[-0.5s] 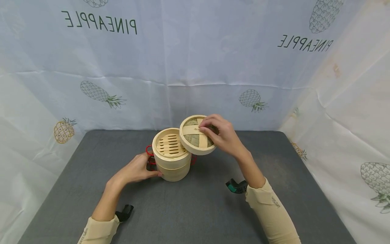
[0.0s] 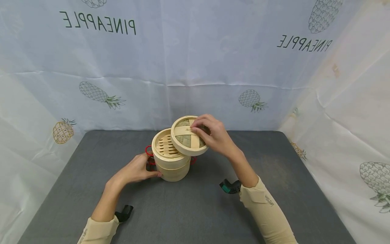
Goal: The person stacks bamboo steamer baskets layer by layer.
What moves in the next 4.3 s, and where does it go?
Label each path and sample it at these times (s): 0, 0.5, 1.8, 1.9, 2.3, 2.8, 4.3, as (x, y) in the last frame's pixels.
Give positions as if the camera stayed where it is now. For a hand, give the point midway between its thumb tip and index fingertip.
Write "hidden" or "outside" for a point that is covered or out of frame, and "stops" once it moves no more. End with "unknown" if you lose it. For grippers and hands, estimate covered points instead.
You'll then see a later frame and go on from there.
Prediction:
round woven bamboo steamer lid: (190, 135) (181, 136) (170, 139) stops
right hand: (191, 130) (182, 130) (170, 135) stops

